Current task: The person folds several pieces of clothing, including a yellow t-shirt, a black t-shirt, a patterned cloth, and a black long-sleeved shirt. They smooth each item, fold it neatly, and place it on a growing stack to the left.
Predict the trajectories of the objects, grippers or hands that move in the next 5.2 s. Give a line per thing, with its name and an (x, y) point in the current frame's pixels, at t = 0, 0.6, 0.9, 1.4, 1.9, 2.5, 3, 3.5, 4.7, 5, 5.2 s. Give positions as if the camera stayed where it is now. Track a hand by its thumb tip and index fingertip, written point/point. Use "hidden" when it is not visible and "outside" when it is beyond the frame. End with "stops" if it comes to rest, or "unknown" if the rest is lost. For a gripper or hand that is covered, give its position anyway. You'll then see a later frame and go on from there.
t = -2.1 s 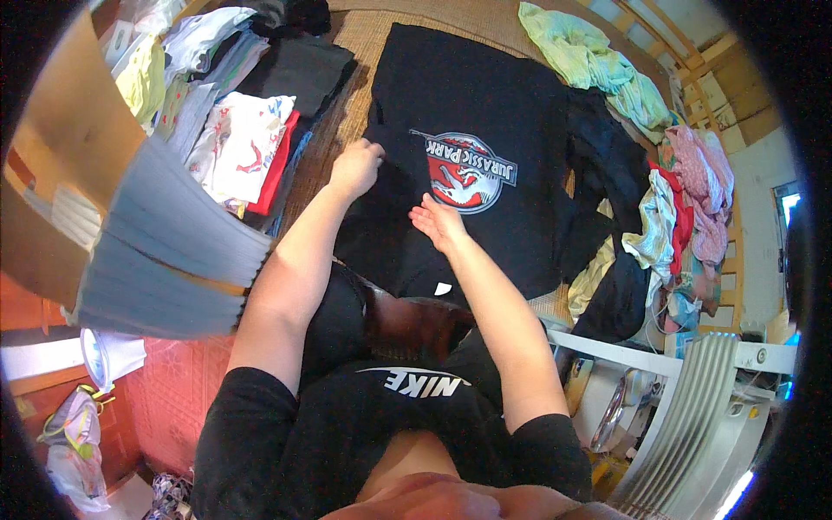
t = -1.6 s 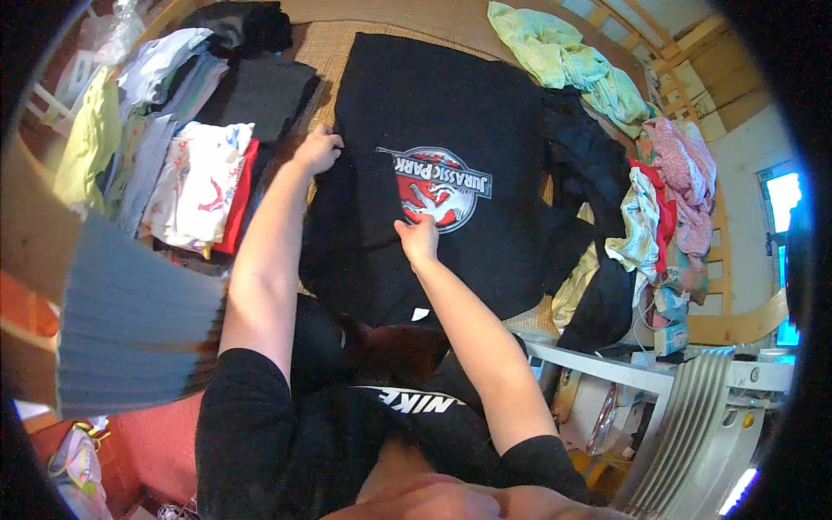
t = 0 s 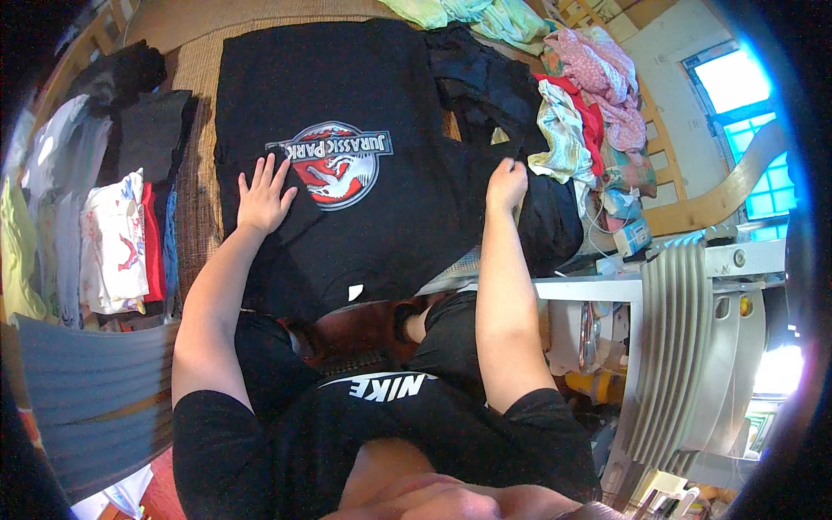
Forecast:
black Jurassic Park t-shirt: (341, 162) (333, 165) (338, 163) (331, 163) (329, 174) (329, 170) (331, 167) (330, 169) (322, 155) (326, 145) (324, 148)
right hand: (509, 155)/(507, 164) (448, 178)/(458, 190) (426, 204)/(439, 205) (441, 157)/(447, 159) (436, 138)/(448, 128) (442, 226)/(449, 203) (441, 240)/(436, 228) (434, 231)/(431, 223) (437, 167)/(435, 158) (420, 153)/(421, 151) (421, 153)/(425, 156)

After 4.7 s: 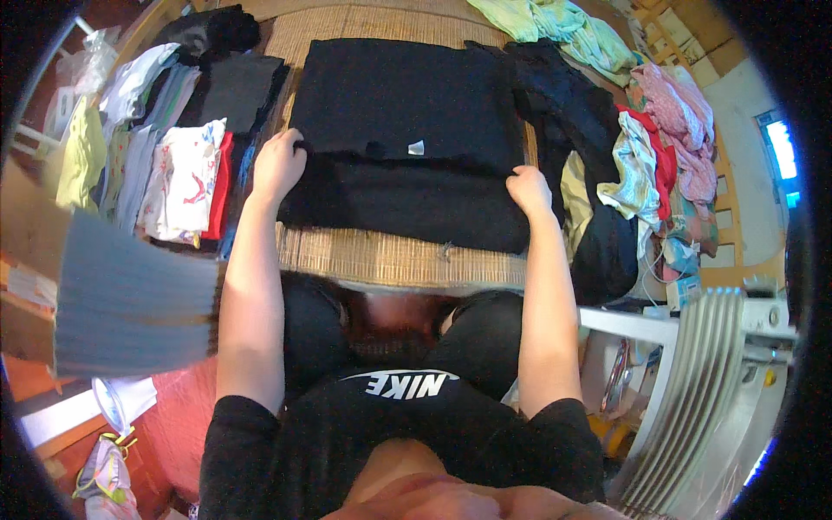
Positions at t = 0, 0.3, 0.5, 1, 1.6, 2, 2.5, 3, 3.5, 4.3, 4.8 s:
black Jurassic Park t-shirt: (407, 143) (413, 137) (410, 139) (407, 135) (408, 136) (404, 136) (400, 156) (397, 169) (393, 161) (390, 153) (390, 153)
left hand: (297, 148)/(298, 140) (323, 126)/(315, 128) (317, 127)/(307, 136) (301, 165)/(280, 164) (311, 219)/(307, 185) (292, 214)/(300, 189) (269, 243)/(272, 224) (266, 170)/(261, 174) (280, 109)/(276, 130) (305, 146)/(288, 122) (275, 186)/(266, 187)
right hand: (514, 178)/(514, 170) (501, 162)/(502, 161) (502, 163)/(505, 167) (503, 187)/(521, 185) (512, 212)/(526, 197) (506, 246)/(502, 215) (530, 258)/(530, 241) (541, 186)/(552, 183) (493, 101)/(496, 112) (453, 144)/(465, 122) (470, 146)/(475, 127)

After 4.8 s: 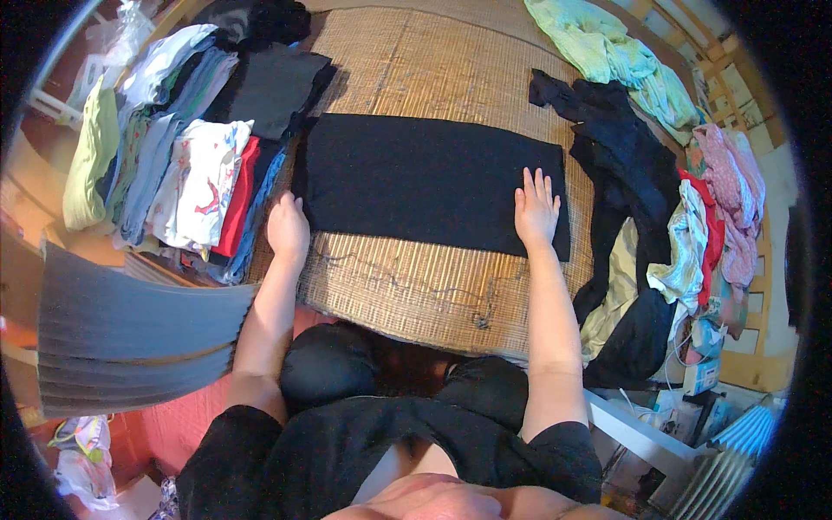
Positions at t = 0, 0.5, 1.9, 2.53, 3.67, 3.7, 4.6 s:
black Jurassic Park t-shirt: (429, 182) (434, 181) (439, 184) (478, 174) (503, 187) (501, 188) (490, 204)
left hand: (301, 201)/(291, 200) (309, 167)/(300, 165) (313, 144)/(297, 152) (550, 186)/(543, 164) (450, 244)/(453, 235) (448, 243)/(451, 238) (410, 237)/(416, 230)

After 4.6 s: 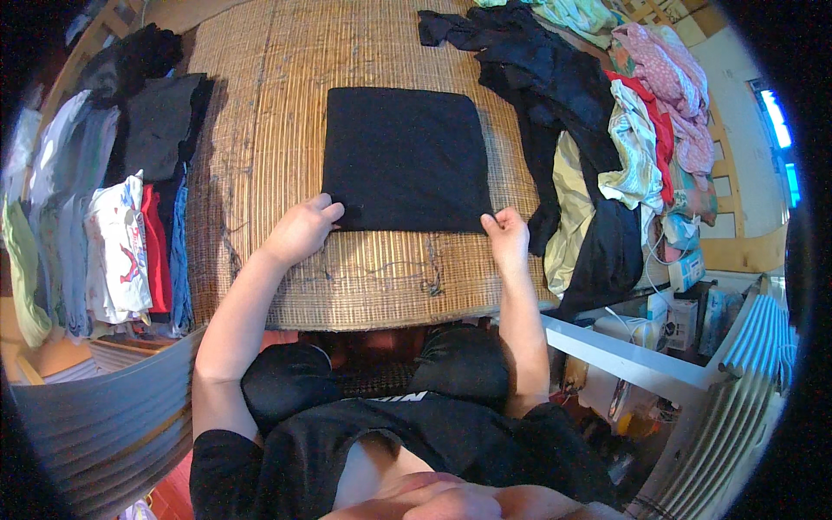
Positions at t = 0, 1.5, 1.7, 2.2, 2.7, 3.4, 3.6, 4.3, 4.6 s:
black Jurassic Park t-shirt: (406, 161) (407, 163) (407, 159) (388, 106) (358, 134) (358, 138) (362, 134) (347, 103) (289, 8)
left hand: (332, 225)/(335, 215) (390, 158)/(373, 119) (361, 142)/(327, 116) (336, 50)/(330, 43) (273, 191)/(283, 181) (290, 183)/(256, 166) (292, 168)/(276, 164) (333, 104)/(320, 94) outside
right hand: (484, 215)/(492, 221) (455, 132)/(478, 111) (459, 134)/(495, 120) (467, 76)/(463, 69) (447, 178)/(433, 173) (412, 170)/(439, 144) (414, 154)/(432, 150) (413, 105)/(397, 110) (383, 93)/(398, 81)

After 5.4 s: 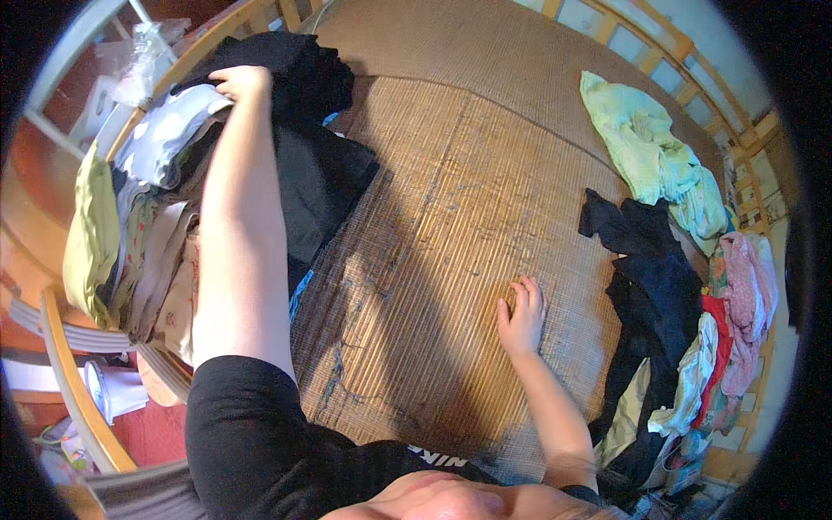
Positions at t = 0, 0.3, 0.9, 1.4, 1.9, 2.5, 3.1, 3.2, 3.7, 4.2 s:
white and olive striped t-shirt: (689, 380) (689, 380) (692, 374) (684, 376) (672, 337) (598, 329) (495, 332) (491, 324) (491, 309) (488, 305)
left hand: (237, 69)/(217, 81) (460, 219)/(460, 179) (455, 427)/(474, 401) (495, 406)/(504, 381) (494, 399)/(497, 376) (482, 330)/(490, 329) (454, 319)/(453, 301) (442, 307)/(433, 280) (469, 386)/(477, 373) (456, 316)/(448, 312)
right hand: (504, 301)/(516, 285) (509, 293)/(518, 277) (672, 375)/(681, 374) (682, 301)/(671, 304) (651, 342)/(654, 334) (553, 323)/(546, 314) (534, 354)/(554, 344) (524, 354)/(542, 346) (536, 352)/(535, 341) (570, 327)/(573, 321)

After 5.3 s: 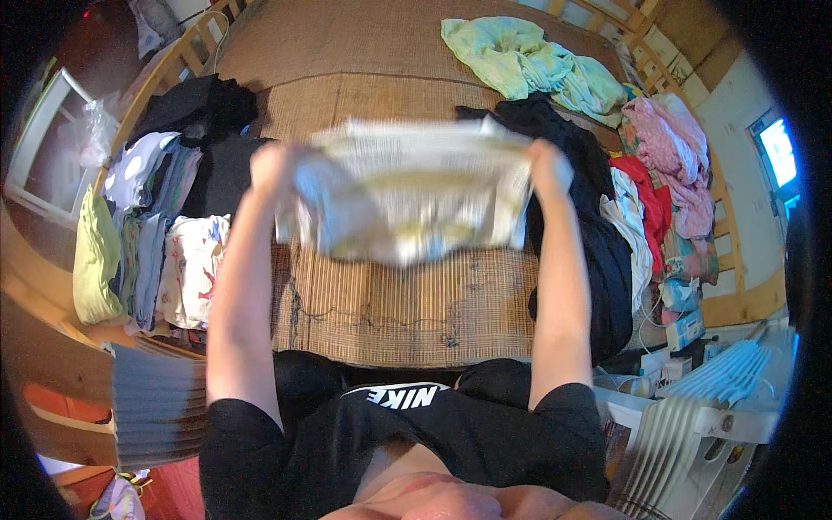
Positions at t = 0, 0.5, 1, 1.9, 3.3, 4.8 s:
white and olive striped t-shirt: (406, 191) (402, 129) (412, 233) (413, 235) (421, 233) (412, 232)
left hand: (299, 152)/(295, 152) (267, 173)/(272, 161) (320, 315)/(317, 306) (338, 257)/(335, 246) (344, 295)/(335, 249) (323, 143)/(312, 149)
right hand: (529, 149)/(533, 153) (570, 164)/(561, 157) (506, 293)/(505, 291) (385, 320)/(383, 314) (533, 254)/(532, 246) (495, 152)/(505, 153)

